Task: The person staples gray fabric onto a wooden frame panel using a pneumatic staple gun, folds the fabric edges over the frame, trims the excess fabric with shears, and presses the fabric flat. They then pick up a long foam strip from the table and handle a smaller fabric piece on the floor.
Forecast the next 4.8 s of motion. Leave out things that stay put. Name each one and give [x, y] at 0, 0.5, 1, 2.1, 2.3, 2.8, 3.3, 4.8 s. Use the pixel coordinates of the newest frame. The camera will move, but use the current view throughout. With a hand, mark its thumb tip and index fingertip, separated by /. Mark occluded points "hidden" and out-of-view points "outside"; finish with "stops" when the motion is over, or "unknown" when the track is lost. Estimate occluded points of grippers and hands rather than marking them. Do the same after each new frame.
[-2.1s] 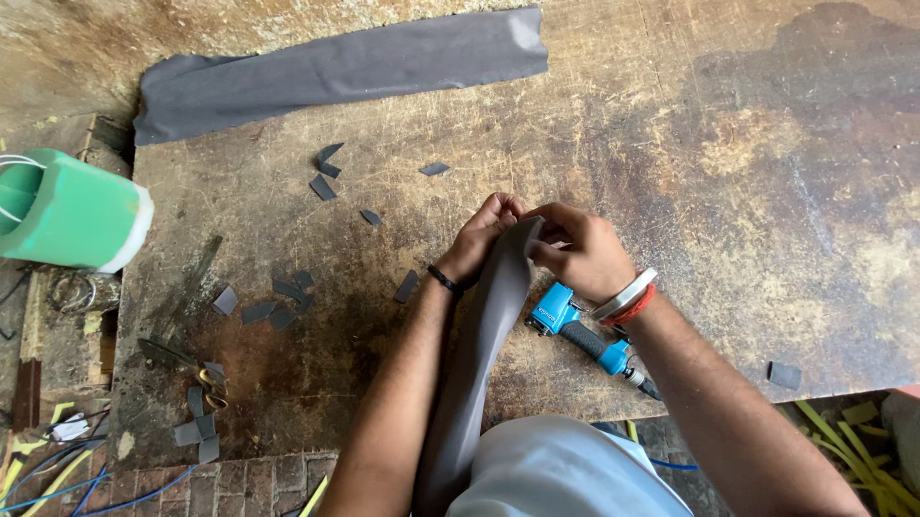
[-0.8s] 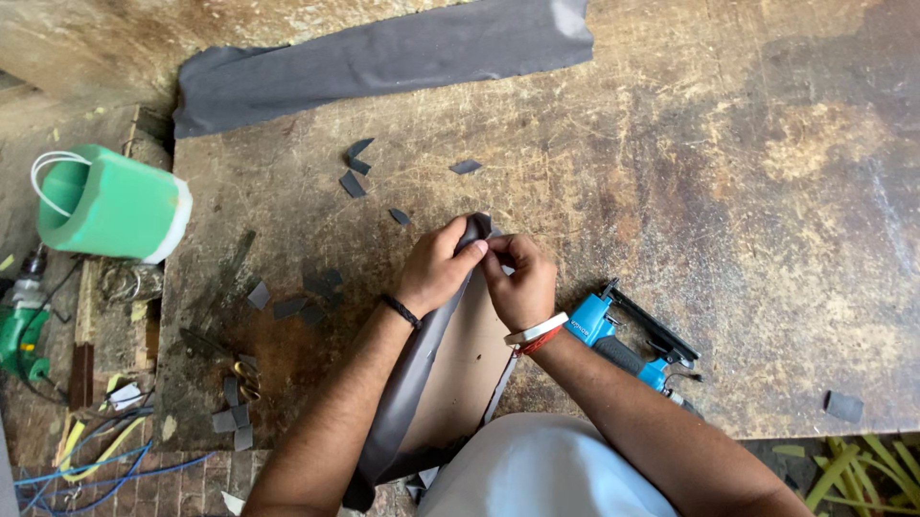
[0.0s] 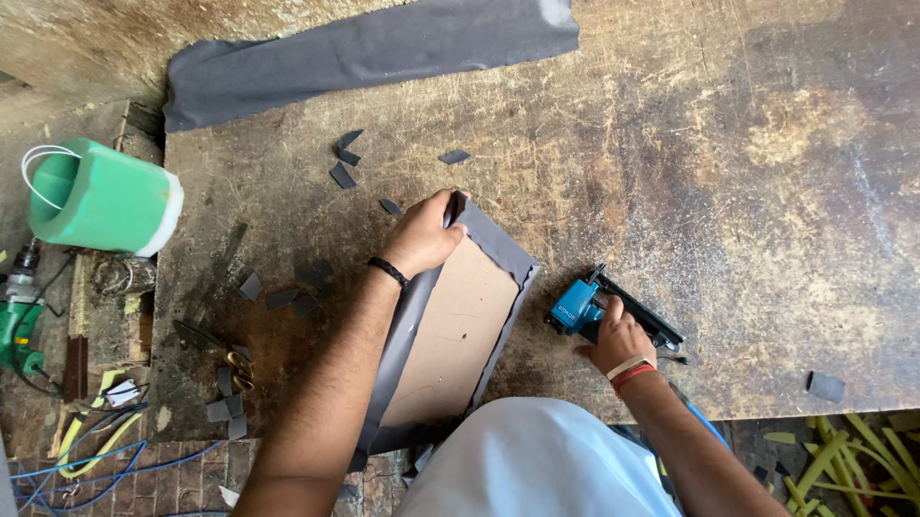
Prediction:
square gray upholstered panel: [443, 327] [450, 341] [453, 343] [504, 385] [515, 394] [504, 392] [467, 361] [479, 362]
blue pneumatic staple gun: [607, 316] [565, 260] [576, 265] [650, 368] [650, 368] [650, 368] [650, 368] [614, 292]
left hand: [464, 226]/[463, 196] [477, 239]/[470, 205] [483, 246]/[471, 205] [568, 248]/[589, 253] [585, 258]/[593, 272] [593, 277]/[590, 281] [527, 240]/[522, 250] [527, 277]/[516, 220]
right hand: [581, 345]/[617, 295] [553, 272]/[549, 263] [558, 268]/[554, 268] [600, 301]/[592, 287] [623, 300]/[606, 294] [600, 290]/[597, 321] [537, 246]/[523, 264] [604, 316]/[606, 292]

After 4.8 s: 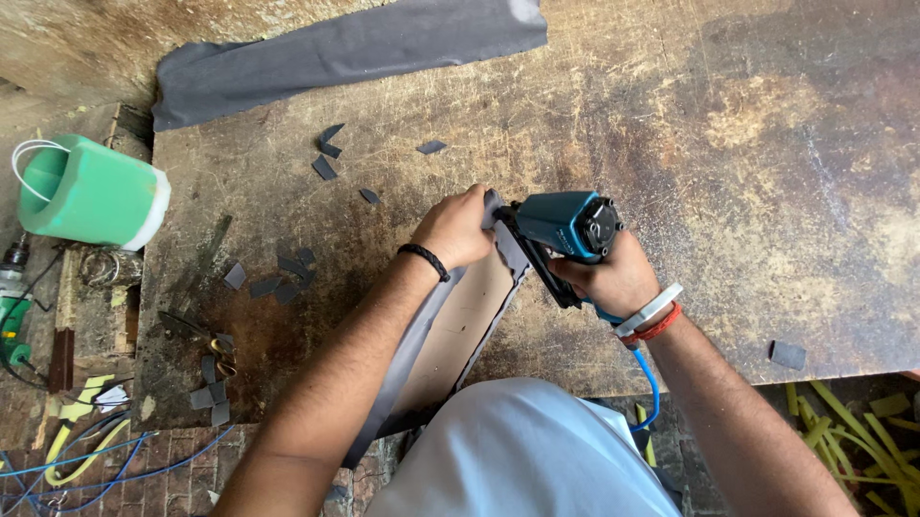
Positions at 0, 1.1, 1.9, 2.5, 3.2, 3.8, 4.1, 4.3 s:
square gray upholstered panel: [446, 323] [434, 287] [444, 301] [444, 302] [460, 263] [482, 226] [464, 221] [450, 231]
blue pneumatic staple gun: [563, 241] [546, 199] [526, 226] [507, 288] [597, 281] [566, 332] stops
left hand: [489, 240]/[479, 187] [460, 226]/[450, 152] [475, 254]/[448, 161] [452, 322]/[422, 228] [433, 292]/[435, 219] [447, 348]/[424, 295] [429, 321]/[423, 296] [412, 323]/[399, 292]
right hand: [558, 269]/[561, 248] [550, 232]/[553, 209] [534, 257]/[540, 229] [521, 321]/[537, 308] [584, 300]/[596, 266] [445, 321]/[430, 330] [412, 313]/[401, 309] [424, 317]/[419, 302]

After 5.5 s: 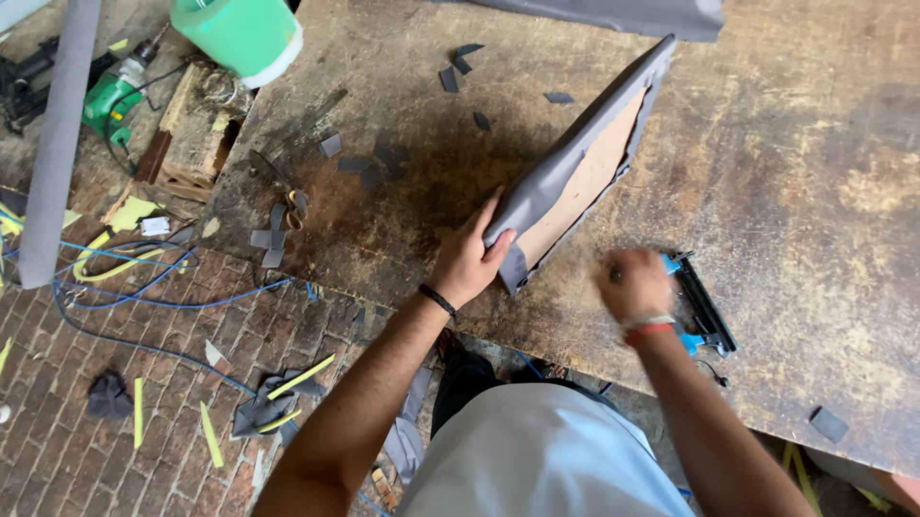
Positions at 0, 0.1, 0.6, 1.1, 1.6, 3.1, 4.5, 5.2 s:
square gray upholstered panel: [579, 169] [583, 169] [578, 174] [582, 175] [578, 174] [598, 177] [579, 170] [497, 205]
blue pneumatic staple gun: [687, 304] [676, 299] [660, 290] [563, 310] [579, 271] [636, 245] [713, 294] [705, 305]
left hand: [512, 235]/[496, 186] [515, 242]/[499, 190] [514, 245]/[499, 188] [507, 258]/[500, 194] [499, 261]/[501, 186] [539, 237]/[579, 147] [535, 204]/[549, 144] [465, 282]/[453, 257]
right hand: [596, 277]/[611, 266] [633, 307]/[678, 272] [639, 302]/[676, 276] [553, 316]/[560, 294] [576, 303]/[588, 280] [608, 276]/[620, 260] [676, 302]/[697, 281] [552, 301]/[559, 279]

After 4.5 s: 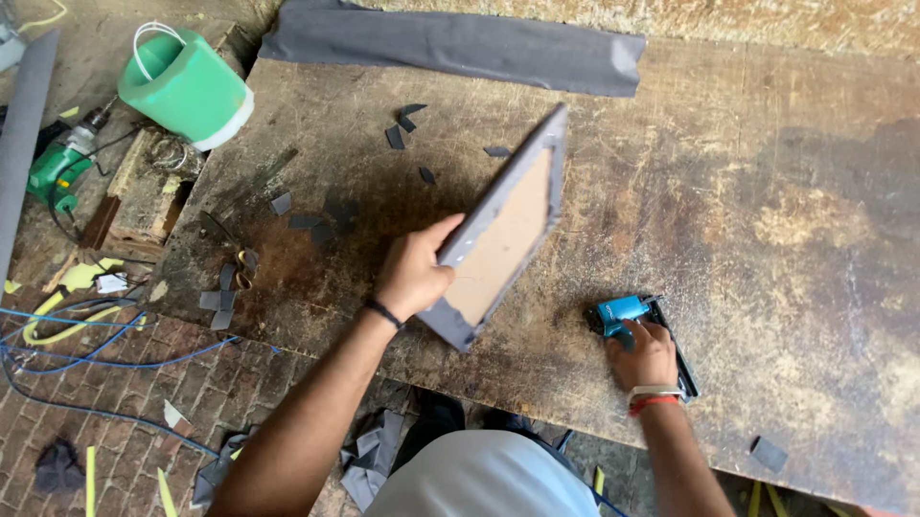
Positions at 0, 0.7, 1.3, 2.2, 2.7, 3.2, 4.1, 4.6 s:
square gray upholstered panel: [496, 230] [434, 259] [445, 266] [379, 295] [279, 377] outside [191, 382] outside
left hand: [452, 266]/[461, 210] [406, 336]/[395, 310] [363, 288]/[349, 282] [291, 372]/[311, 370] [219, 514]/[244, 498] outside [53, 507]/[82, 493] [165, 453]/[177, 452]
right hand: [611, 341]/[629, 319] [491, 349]/[499, 325] [483, 330]/[498, 331] [422, 306]/[438, 301] [291, 363]/[309, 348] outside/[182, 499] [219, 357]/[224, 359] [169, 346]/[184, 352]

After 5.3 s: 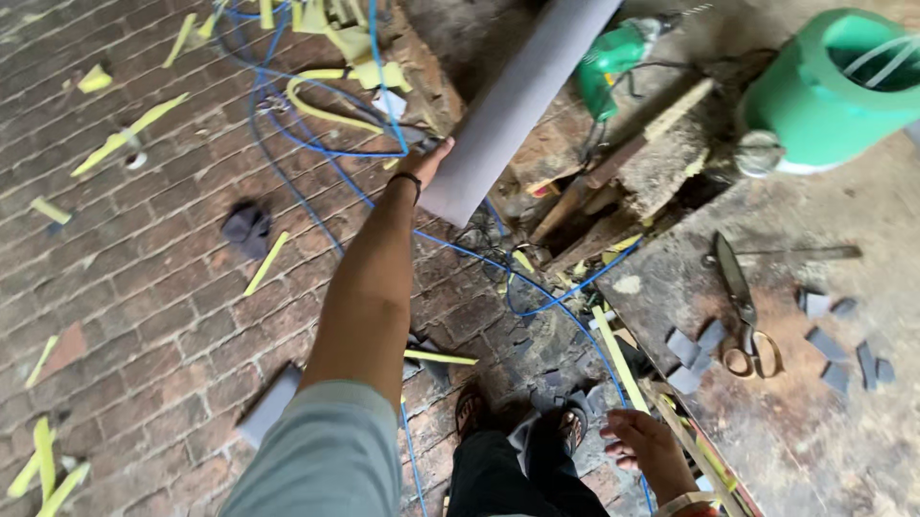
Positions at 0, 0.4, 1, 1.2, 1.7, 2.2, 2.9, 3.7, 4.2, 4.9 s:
long gray upholstered panel: [529, 86] [544, 134] [311, 371] [299, 470] [214, 488] [358, 501] stops
left hand: [463, 130]/[431, 157] [462, 237]/[455, 251] outside outside outside outside [579, 405]/[585, 397] outside outside outside
right hand: [618, 424]/[609, 418] [620, 388]/[609, 385] [505, 390]/[502, 388] [455, 423]/[451, 420] [356, 485]/[355, 474] [380, 438]/[380, 430] outside/[663, 504] outside outside outside

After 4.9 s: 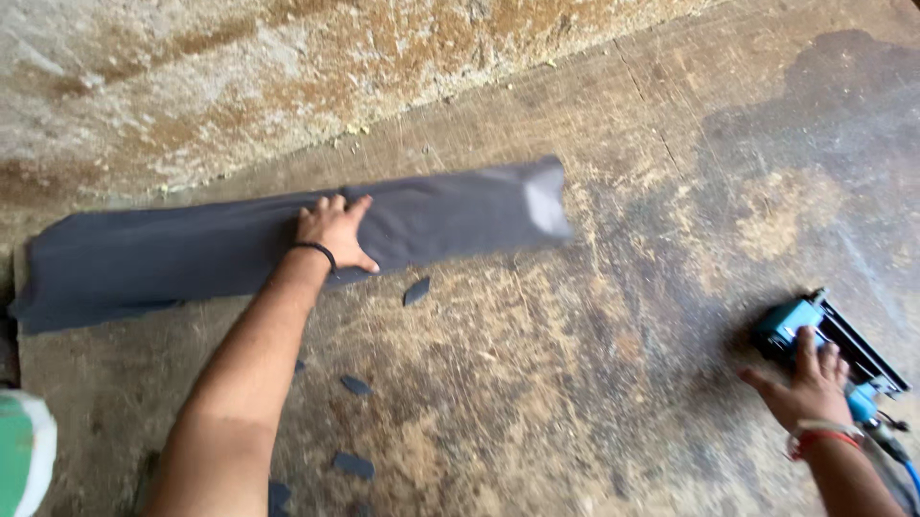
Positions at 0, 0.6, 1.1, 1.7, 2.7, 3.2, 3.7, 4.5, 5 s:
long foam-padded strip with loose gray fabric: [299, 241] [486, 461] outside outside outside outside outside outside outside
left hand: [374, 276]/[368, 197] [543, 503]/[551, 412] outside outside outside outside outside outside outside
right hand: [740, 371]/[809, 325] [701, 440]/[708, 381] outside/[775, 498] outside outside outside outside outside outside

